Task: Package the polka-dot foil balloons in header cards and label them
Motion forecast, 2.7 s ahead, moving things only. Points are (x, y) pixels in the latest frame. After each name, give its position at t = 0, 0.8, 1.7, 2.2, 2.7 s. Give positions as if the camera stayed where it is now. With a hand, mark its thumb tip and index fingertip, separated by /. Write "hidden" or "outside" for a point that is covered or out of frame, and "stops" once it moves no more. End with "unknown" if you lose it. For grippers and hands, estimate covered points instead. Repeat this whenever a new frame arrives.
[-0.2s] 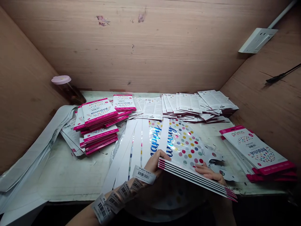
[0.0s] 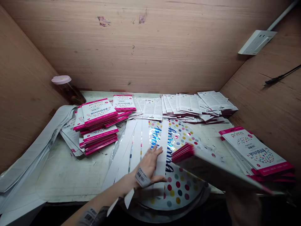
stack of pink and white balloon packets: (219, 169) (175, 157) stops
white paper band strip: (162, 154) (162, 154) (171, 180) (171, 182) (175, 161)
left hand: (166, 182)/(166, 155) (166, 174)/(171, 163) (168, 173)/(172, 154) (167, 173)/(174, 155) (166, 169)/(175, 149)
right hand: (225, 180)/(230, 173) (187, 159)/(195, 153) (175, 160)/(169, 155) (175, 203)/(169, 201) (177, 151)/(177, 155)

